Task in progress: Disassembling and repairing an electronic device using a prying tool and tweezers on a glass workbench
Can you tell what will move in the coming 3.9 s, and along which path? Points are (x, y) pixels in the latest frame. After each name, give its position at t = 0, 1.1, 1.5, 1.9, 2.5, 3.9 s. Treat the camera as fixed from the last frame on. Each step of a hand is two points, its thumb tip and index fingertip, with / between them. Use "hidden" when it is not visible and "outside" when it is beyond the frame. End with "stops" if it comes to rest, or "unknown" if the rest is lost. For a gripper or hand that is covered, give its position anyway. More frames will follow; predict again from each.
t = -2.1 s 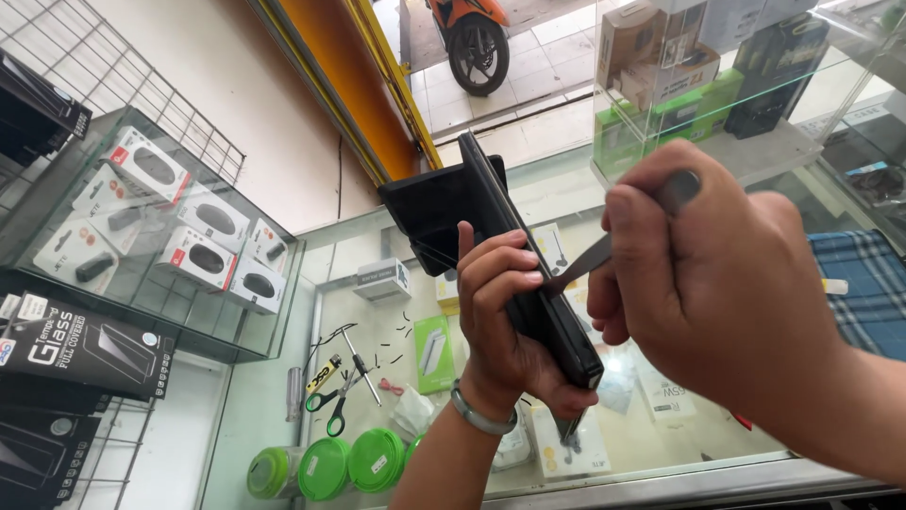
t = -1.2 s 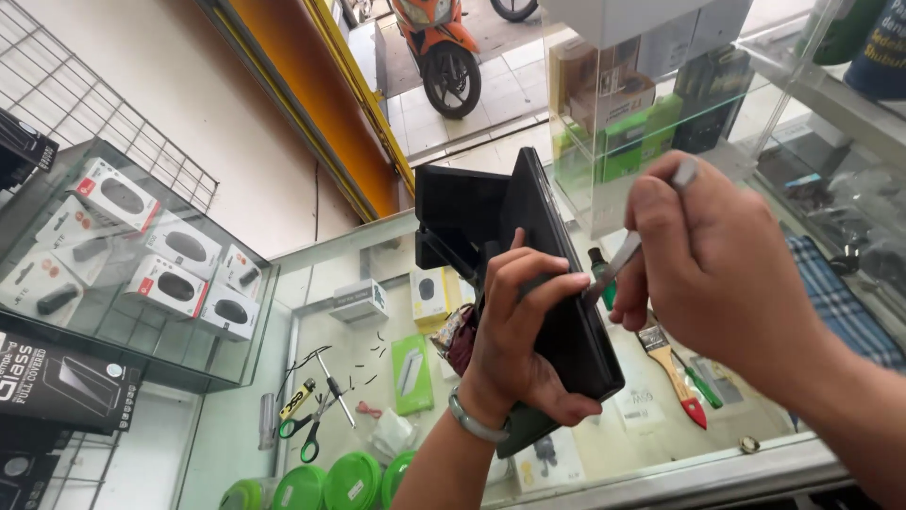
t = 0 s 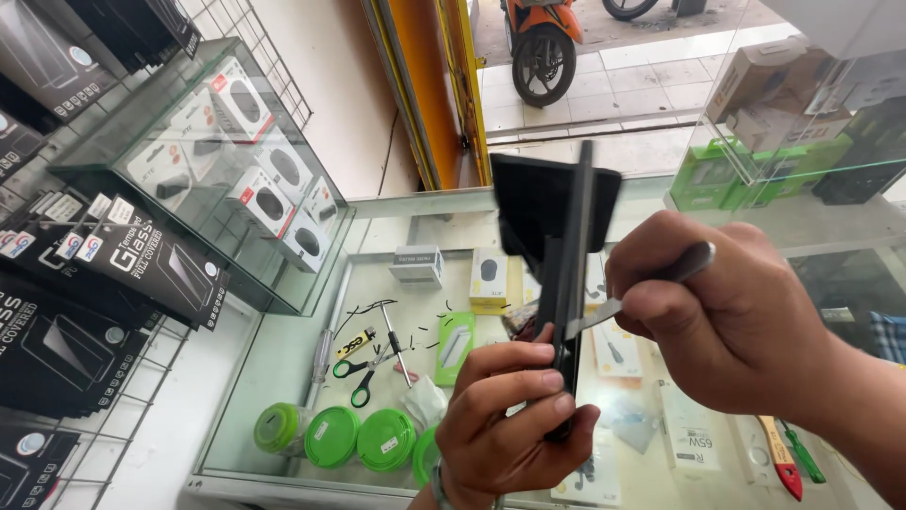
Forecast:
black monitor with stand: (571, 283) (656, 296) (638, 288) (636, 287) (623, 291) (623, 339)
flat metal prying tool: (640, 290) (728, 467) (732, 457) (729, 433) (672, 350) (629, 313)
left hand: (593, 418)/(567, 407) (561, 408)/(548, 377) (578, 388)/(543, 357) (575, 411)/(540, 360) (571, 390)/(534, 357) (577, 400)/(593, 401)
right hand: (635, 288)/(628, 294) (640, 427)/(632, 386) (641, 415)/(625, 379) (636, 398)/(629, 367) (635, 340)/(629, 341) (638, 329)/(654, 339)

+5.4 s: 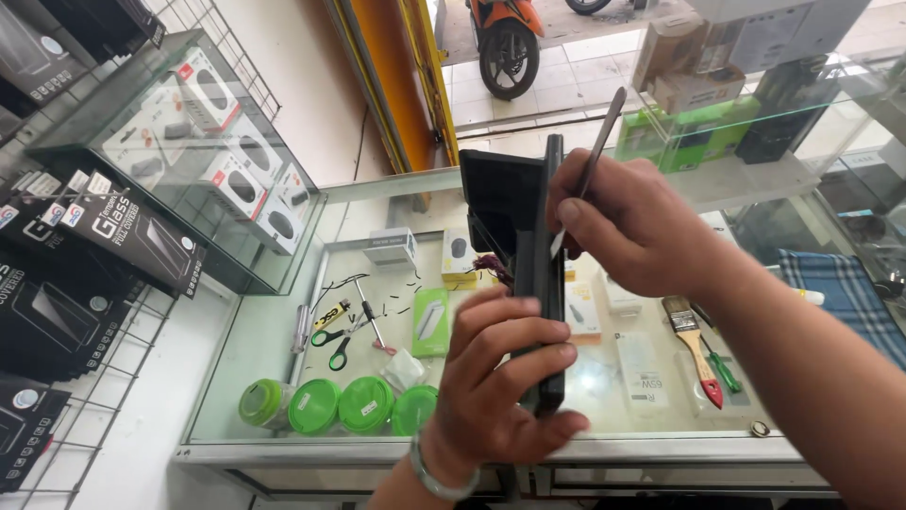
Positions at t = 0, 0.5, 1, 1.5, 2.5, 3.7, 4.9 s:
black monitor with stand: (541, 276) (533, 263) (555, 264) (551, 254) (566, 262) (550, 265) (578, 288)
flat metal prying tool: (587, 170) (577, 195) (752, 154) (718, 175) (641, 221) (663, 262) hidden
left hand: (577, 427)/(568, 355) (575, 422)/(563, 362) (599, 426)/(587, 369) (559, 362)/(579, 369) (559, 394)/(594, 374) (552, 404)/(574, 374) (597, 440)/(596, 294)
right hand: (564, 205)/(563, 221) (553, 250)/(555, 253) (666, 190)/(637, 185) (771, 151)/(784, 210) (724, 106)/(680, 214) (768, 200)/(713, 278) (638, 162)/(627, 257)

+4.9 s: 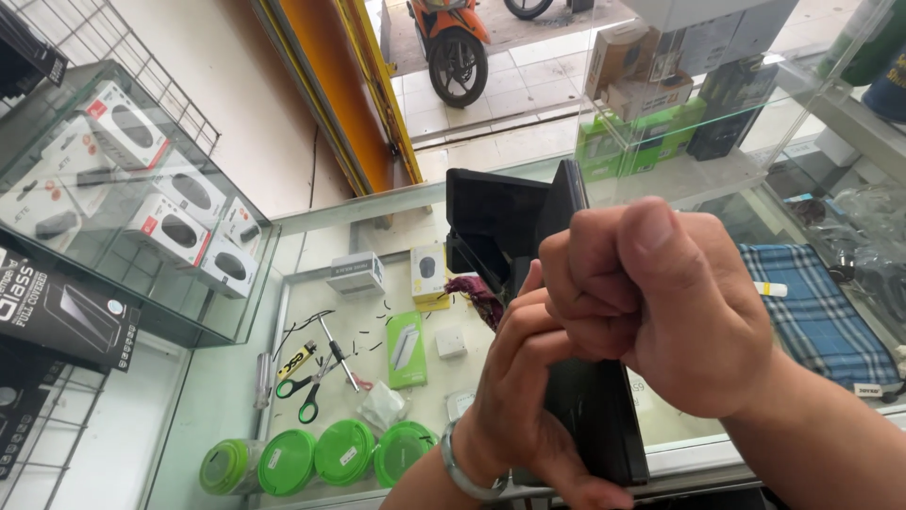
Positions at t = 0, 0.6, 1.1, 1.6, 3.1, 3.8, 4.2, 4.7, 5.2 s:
black monitor with stand: (573, 333) (565, 323) (576, 326) (584, 329) (622, 338) (557, 341) (541, 336) (547, 334) (550, 341)
flat metal prying tool: hidden (719, 287) (747, 288) (718, 274) (780, 307) (693, 294) (637, 277) (640, 348) (676, 339)
left hand: outside/(593, 336) (517, 370)/(584, 299) (531, 375)/(593, 308) (545, 383)/(603, 317) (600, 398)/(656, 330) (514, 391)/(574, 333) (495, 386)/(561, 328) (503, 388)/(575, 329) (503, 388)/(577, 333)
right hand: (651, 213)/(633, 308) (797, 225)/(712, 313) (798, 254)/(730, 319) (788, 202)/(721, 308) (877, 249)/(764, 349) (751, 231)/(698, 321) (692, 200)/(641, 311) (676, 301)/(645, 394) (727, 288)/(686, 374)

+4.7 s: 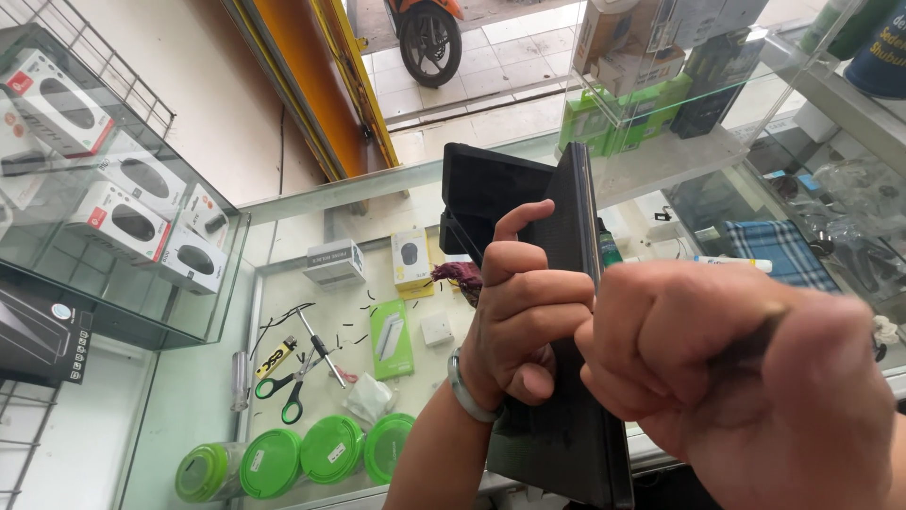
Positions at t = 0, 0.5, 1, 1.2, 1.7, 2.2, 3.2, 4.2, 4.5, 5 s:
black monitor with stand: (569, 326) (575, 333) (577, 334) (586, 333) (568, 331) (524, 346) (524, 362) (497, 272) (525, 300) (589, 276)
flat metal prying tool: (729, 351) (767, 337) (758, 301) (768, 290) (721, 278) (620, 308) hidden hidden hidden hidden
left hand: (528, 391)/(595, 318) (529, 391)/(599, 323) (537, 385)/(603, 323) (548, 381)/(602, 324) (547, 461)/(528, 372) (528, 370)/(534, 276) (558, 445)/(566, 415) (475, 362)/(432, 308) (520, 378)/(496, 326) (603, 358)/(526, 270)
right hand: (832, 299)/(711, 399) (891, 279)/(755, 372) (862, 228)/(762, 331) (864, 216)/(765, 319) (798, 197)/(713, 314) (658, 221)/(652, 332) (715, 377)/(731, 411) (674, 395)/(644, 397) (642, 350)/(619, 334) (571, 369)/(565, 298)

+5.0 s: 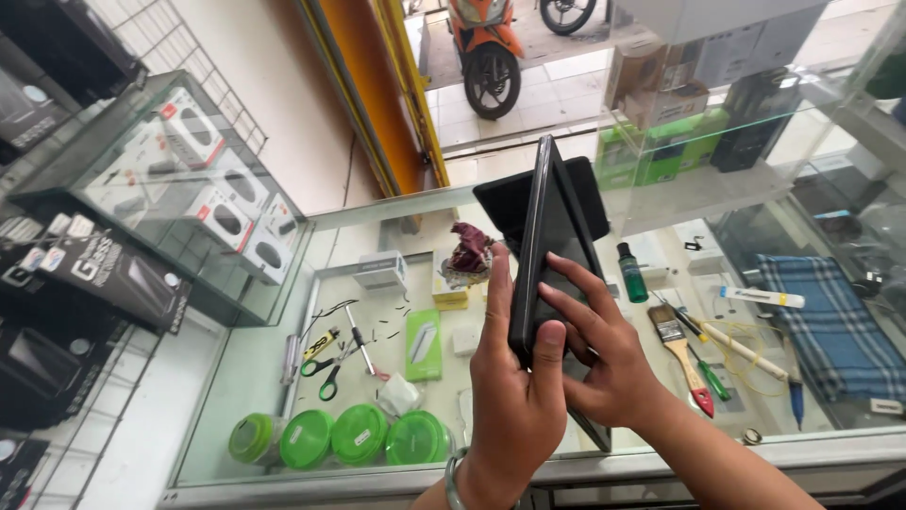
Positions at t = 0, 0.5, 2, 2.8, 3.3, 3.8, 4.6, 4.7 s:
black monitor with stand: (555, 269) (567, 253) (496, 272) (491, 269) (480, 265) (467, 267) (500, 273) (501, 271)
flat metal prying tool: hidden hidden hidden hidden (649, 273) (567, 283) (515, 205) (514, 208)
left hand: (547, 326)/(500, 258) (624, 364)/(607, 298) (429, 321)/(482, 290) (462, 323)/(484, 310) (487, 358)/(509, 363) (457, 358)/(499, 367) (540, 357)/(544, 380) (544, 359)/(528, 368)
right hand: (545, 352)/(542, 290) (614, 373)/(603, 290) (533, 389)/(526, 346) (535, 378)/(532, 344) (652, 278)/(636, 278) (578, 233)/(612, 284) (531, 92)/(533, 191) (522, 94)/(527, 188)

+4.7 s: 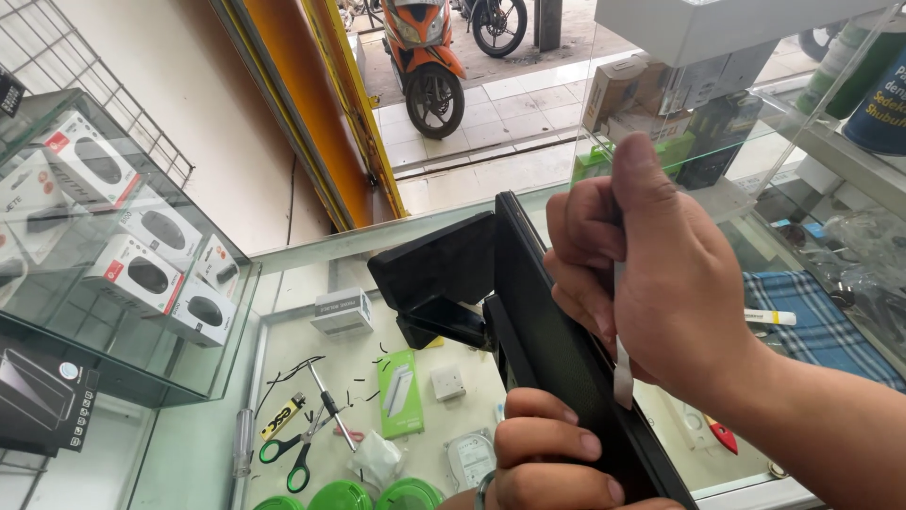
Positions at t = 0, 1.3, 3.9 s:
flat metal prying tool: (621, 290) (604, 291) (706, 347)
left hand: (661, 489)/(640, 505) (622, 491)/(630, 457) (587, 407)/(552, 384)
right hand: (644, 133)/(624, 257) (632, 153)/(619, 272) (386, 150)/(359, 107)

